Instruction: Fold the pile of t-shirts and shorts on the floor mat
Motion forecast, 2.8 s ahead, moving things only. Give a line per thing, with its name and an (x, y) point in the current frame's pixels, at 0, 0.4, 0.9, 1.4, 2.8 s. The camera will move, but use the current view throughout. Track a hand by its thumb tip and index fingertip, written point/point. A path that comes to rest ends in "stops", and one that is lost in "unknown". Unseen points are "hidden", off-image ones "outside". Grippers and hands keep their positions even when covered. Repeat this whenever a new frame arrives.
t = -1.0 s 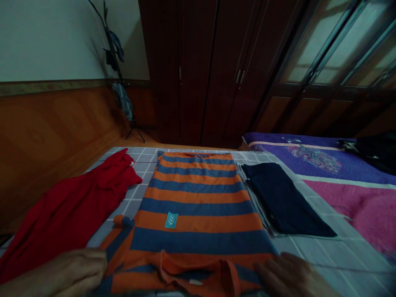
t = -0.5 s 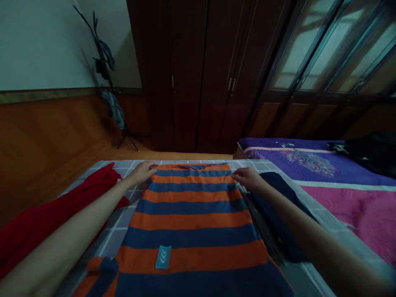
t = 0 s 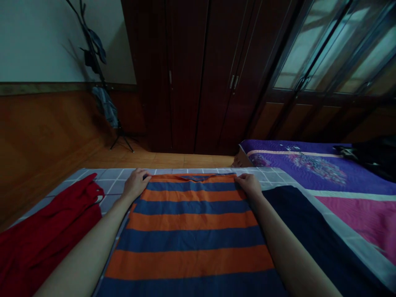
orange and blue striped t-shirt: (191, 243) (193, 242) (196, 239) (191, 242) (195, 259)
left hand: (150, 176)/(150, 177) (147, 174)/(146, 176) (143, 174)/(142, 176) (141, 173)/(139, 177) (137, 208)/(126, 211)

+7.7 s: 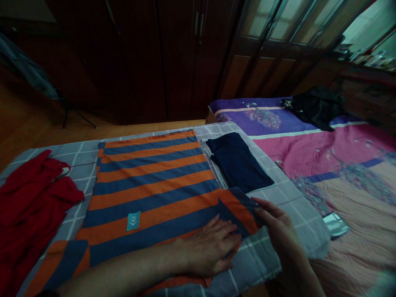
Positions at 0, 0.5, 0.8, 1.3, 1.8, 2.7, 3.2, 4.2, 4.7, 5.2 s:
orange and blue striped t-shirt: (153, 194) (151, 192) (151, 192) (151, 192) (152, 192) (151, 192) (153, 194) (142, 196) (139, 206) (144, 208)
left hand: (235, 275)/(245, 245) (209, 197)/(212, 199) (215, 210)/(207, 188) (212, 191)/(214, 193) (204, 191)/(207, 194) (222, 190)/(218, 187) (221, 199)/(222, 182) (32, 277)/(36, 263) (20, 289)/(31, 291) outside
right hand: (253, 208)/(250, 202) (228, 224)/(218, 208) (213, 249)/(199, 230) (224, 250)/(212, 230) (233, 247)/(226, 243) (231, 243)/(226, 232) (221, 233)/(217, 225) (138, 266)/(118, 239) outside outside

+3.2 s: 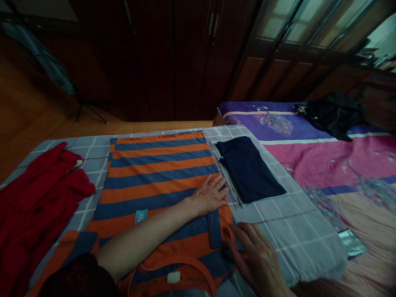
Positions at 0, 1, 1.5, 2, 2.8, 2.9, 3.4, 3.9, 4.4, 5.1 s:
orange and blue striped t-shirt: (162, 194) (153, 196) (150, 205) (154, 208) (156, 212) (157, 211) (163, 207) (163, 204) stops
left hand: (229, 205)/(231, 187) (46, 264)/(49, 250) (35, 274)/(44, 277) (42, 292)/outside (94, 287)/(108, 255) (109, 289)/(123, 257) (81, 285)/(91, 274) (97, 222)/(111, 213) (116, 219)/(118, 220) (126, 217)/(126, 216)
right hand: (229, 241)/(226, 232) (146, 266)/(128, 237) outside/(75, 296) outside outside outside (117, 255)/(111, 234) (111, 284)/(104, 264) outside/(113, 296) outside/(115, 296)

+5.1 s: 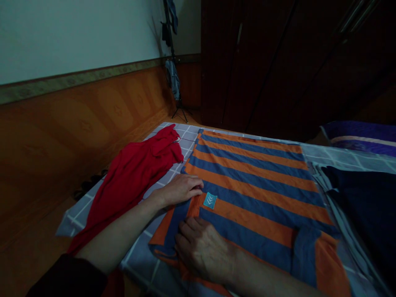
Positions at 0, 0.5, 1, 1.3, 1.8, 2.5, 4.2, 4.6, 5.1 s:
orange and blue striped t-shirt: (243, 199) (243, 199) (242, 201) (242, 200) (238, 205) (238, 205) (243, 223) (240, 185) (240, 185)
left hand: (202, 192)/(201, 192) (195, 183)/(194, 187) (196, 191)/(196, 192) (200, 191)/(199, 190) (201, 206)/(197, 206) (167, 259)/(183, 249) (174, 195)/(179, 205) (208, 147)/(211, 146) (207, 144)/(206, 143)
right hand: (179, 246)/(182, 248) (179, 252)/(184, 255) (180, 246)/(183, 246) (179, 248)/(183, 251) (262, 240)/(249, 228) outside outside (297, 165)/(294, 167) (290, 162)/(289, 165)

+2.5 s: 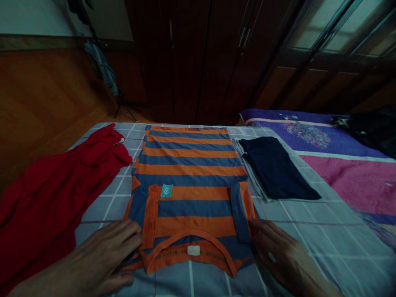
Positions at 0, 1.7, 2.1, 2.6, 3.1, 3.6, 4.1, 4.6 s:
orange and blue striped t-shirt: (189, 186) (193, 196) (191, 168) stops
left hand: (128, 265)/(146, 245) (122, 197)/(130, 206) (156, 141)/(160, 140) (156, 139)/(155, 138) (179, 147)/(182, 148) (181, 159)/(182, 144) (182, 160)/(182, 143) (172, 169)/(170, 153)
right hand: (260, 241)/(247, 235) (258, 212)/(252, 222) (224, 142)/(223, 143) (221, 140)/(222, 143) (223, 141)/(222, 145) (204, 157)/(203, 143) (205, 156)/(205, 142) (203, 178)/(205, 161)

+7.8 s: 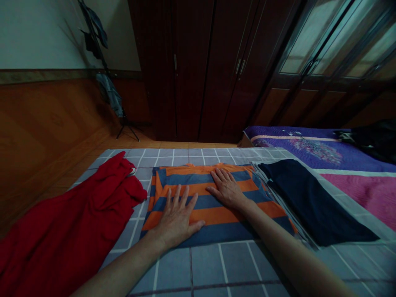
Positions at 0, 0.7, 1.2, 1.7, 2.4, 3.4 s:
left hand: (203, 222)/(198, 194) (161, 179)/(165, 173) (156, 176)/(157, 171) (174, 184)/(172, 172) (194, 185)/(193, 171) (190, 189)/(186, 174)
right hand: (208, 186)/(212, 171) (174, 268)/(172, 219) (174, 272)/(172, 222) (175, 269)/(173, 222) (180, 269)/(177, 222) (250, 199)/(252, 185)

